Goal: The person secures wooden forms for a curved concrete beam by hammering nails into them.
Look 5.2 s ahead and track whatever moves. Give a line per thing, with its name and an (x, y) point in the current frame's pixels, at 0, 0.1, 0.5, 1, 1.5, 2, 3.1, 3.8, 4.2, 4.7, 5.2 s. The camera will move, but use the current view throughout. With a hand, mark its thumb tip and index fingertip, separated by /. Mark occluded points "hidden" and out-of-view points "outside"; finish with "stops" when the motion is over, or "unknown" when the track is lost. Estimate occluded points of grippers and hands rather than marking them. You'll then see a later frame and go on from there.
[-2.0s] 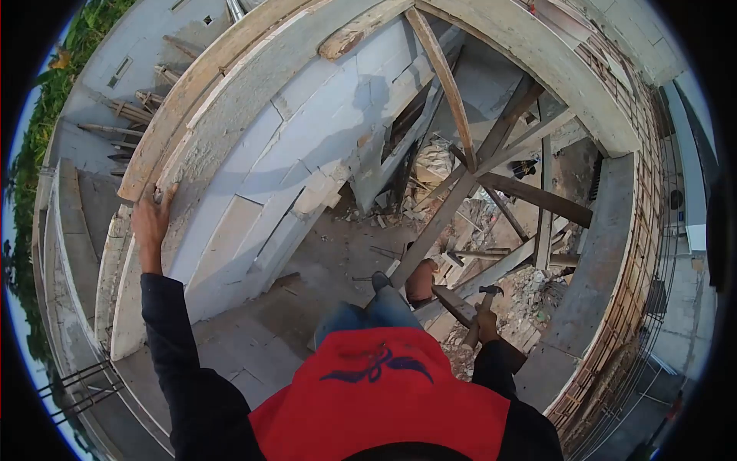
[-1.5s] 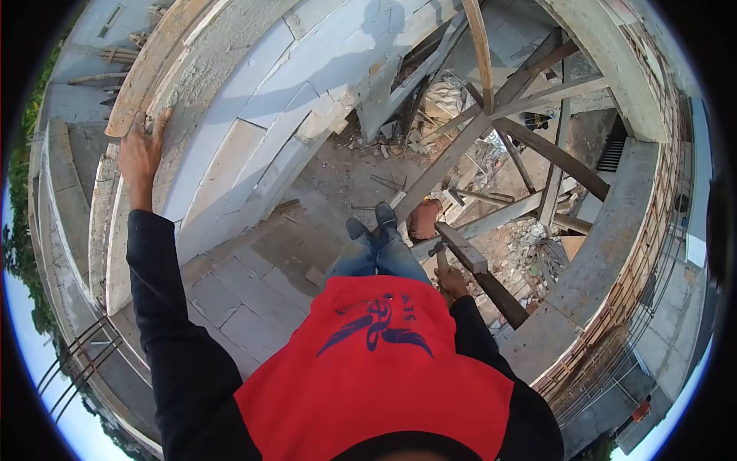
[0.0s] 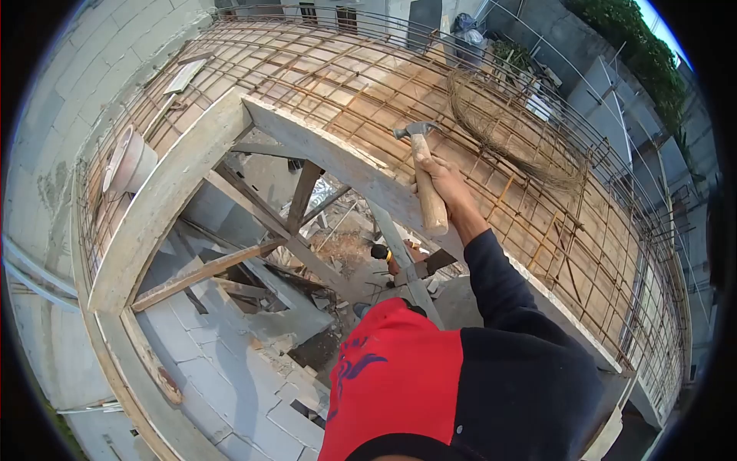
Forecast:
claw hammer with wooden handle: hidden (428, 174) (433, 172) hidden hidden hidden (140, 331) (136, 354) (127, 320) (138, 116) (174, 132)

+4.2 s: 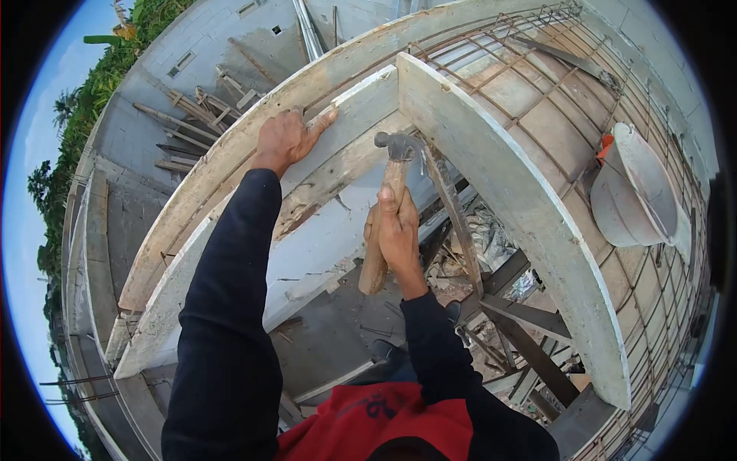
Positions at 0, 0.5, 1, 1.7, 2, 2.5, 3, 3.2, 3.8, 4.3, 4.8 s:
claw hammer with wooden handle: (388, 205) (686, 304) (642, 301) stops
bunch of rusty rebar stirrups: hidden hidden (626, 199) (626, 199) (620, 200) (631, 190) (635, 179) (638, 173) stops
left hand: (333, 118)/(296, 125) (332, 117)/(297, 109) (325, 115)/(300, 107) (309, 119)/(293, 110) (301, 123)/(283, 113) (306, 121)/(289, 111) (304, 122)/(285, 112) (303, 123)/(284, 112) (300, 124)/(284, 113) (318, 118)/(295, 110) (333, 122)/(296, 113)
right hand: (387, 188)/(377, 200) (684, 290)/(683, 300) (681, 238)/(682, 238) (627, 180)/(622, 176) (620, 180)/(615, 174) (641, 184)/(639, 171) (646, 172)/(649, 167) (634, 220)/(632, 218) (633, 227)/(629, 230) (624, 224)/(628, 230) (639, 216)/(636, 215)

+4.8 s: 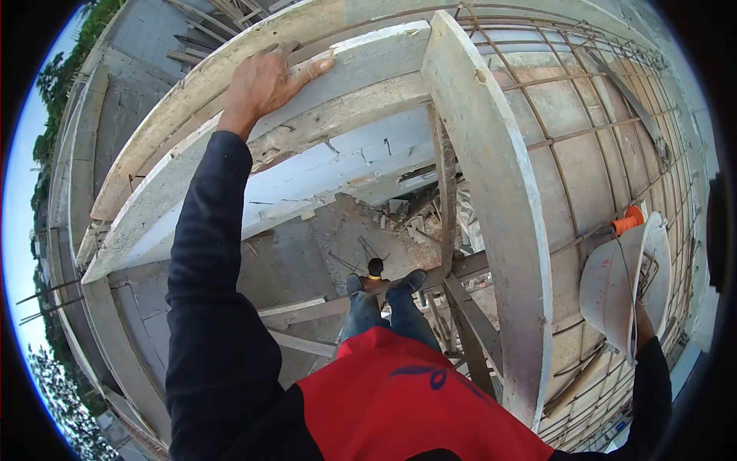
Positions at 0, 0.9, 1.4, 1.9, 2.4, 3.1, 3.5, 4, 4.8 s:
a few nails: hidden hidden hidden hidden hidden (375, 373) (166, 128) (189, 102) (220, 72)
left hand: (327, 71)/(291, 47) (276, 109)/(243, 70) (279, 109)/(246, 65) unknown
right hand: (623, 307)/(621, 302) (654, 327)/(655, 330) (657, 338)/(658, 333) unknown

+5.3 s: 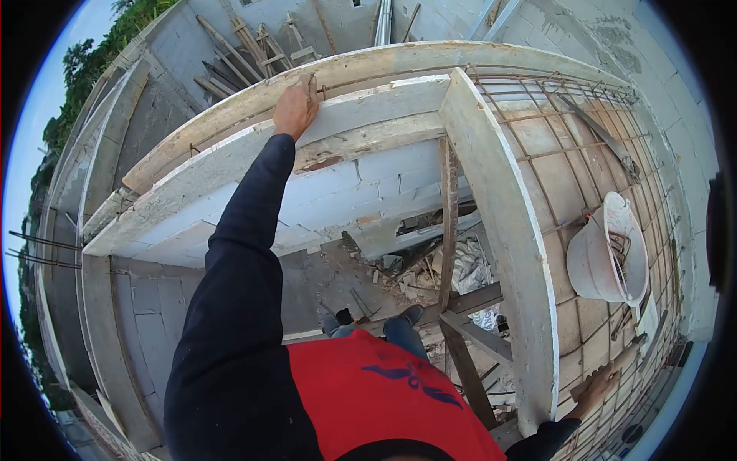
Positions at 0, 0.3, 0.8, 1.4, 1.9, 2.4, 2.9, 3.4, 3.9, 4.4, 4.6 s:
claw hammer with wooden handle: (610, 368) (634, 380) (599, 346) (595, 343) (594, 342) (602, 339) (598, 336) (596, 338) (597, 338) (606, 355) (610, 362)
a few nails: (311, 81) (316, 86) (315, 87) (226, 117) (231, 112) (238, 112) (238, 111) hidden hidden hidden hidden
left hand: (316, 82)/(311, 83) (318, 87)/(314, 86) (318, 95)/(315, 94) (227, 117)/(224, 118) (231, 119)/(229, 119) (239, 112)/(238, 112) (240, 110)/(237, 112) (243, 109)/(242, 100) (238, 107)/(233, 106) stops
right hand: (611, 363)/(614, 366) (622, 375)/(637, 378) (586, 352)/(607, 351) (583, 352)/(601, 353) (580, 359)/(603, 357) (587, 353)/(606, 355) (586, 355)/(602, 354) (582, 356)/(599, 355) (584, 355)/(600, 355) (598, 350)/(615, 354) (592, 369)/(608, 376)

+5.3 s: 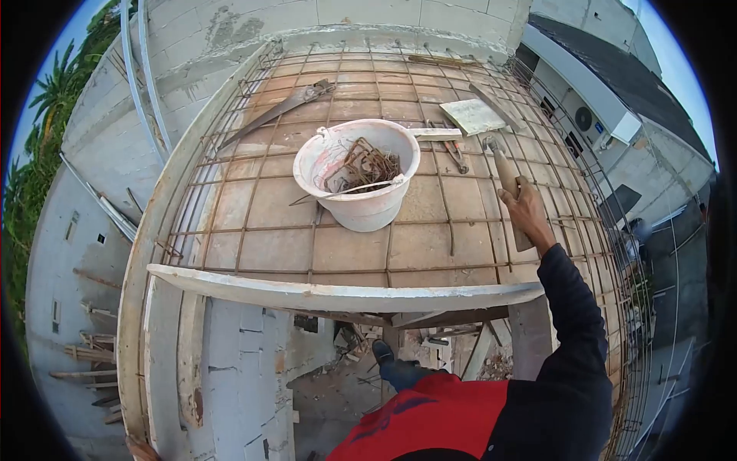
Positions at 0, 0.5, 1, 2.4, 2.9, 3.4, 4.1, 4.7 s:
claw hammer with wooden handle: (509, 188) (490, 207) (494, 214) stops
white plastic bucket: (357, 173) (357, 173) (357, 173) (281, 144) (284, 134) stops
left hand: (124, 417)/(118, 417) (133, 438)/(127, 438) stops
right hand: (503, 191)/(515, 183) (479, 193)/(482, 182) (408, 203)/(405, 156) (286, 188)/(285, 150) unknown

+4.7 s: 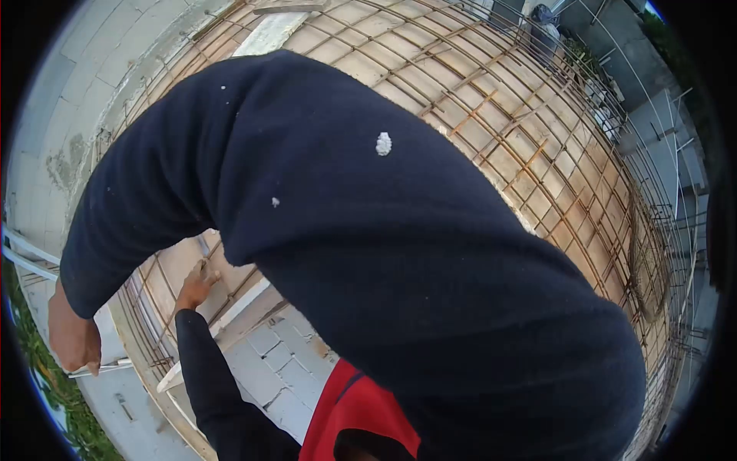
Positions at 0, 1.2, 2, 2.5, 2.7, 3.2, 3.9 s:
bundle of thin tie wire: (645, 265) (667, 244) hidden hidden hidden outside hidden
left hand: (220, 275)/(207, 254) (213, 270)/(201, 255) (209, 268)/(199, 259) (207, 266)/(199, 261) (216, 273)/(201, 262) (182, 275)/(94, 267) unknown
right hand: (103, 369)/(92, 346) (662, 239)/(663, 242) unknown

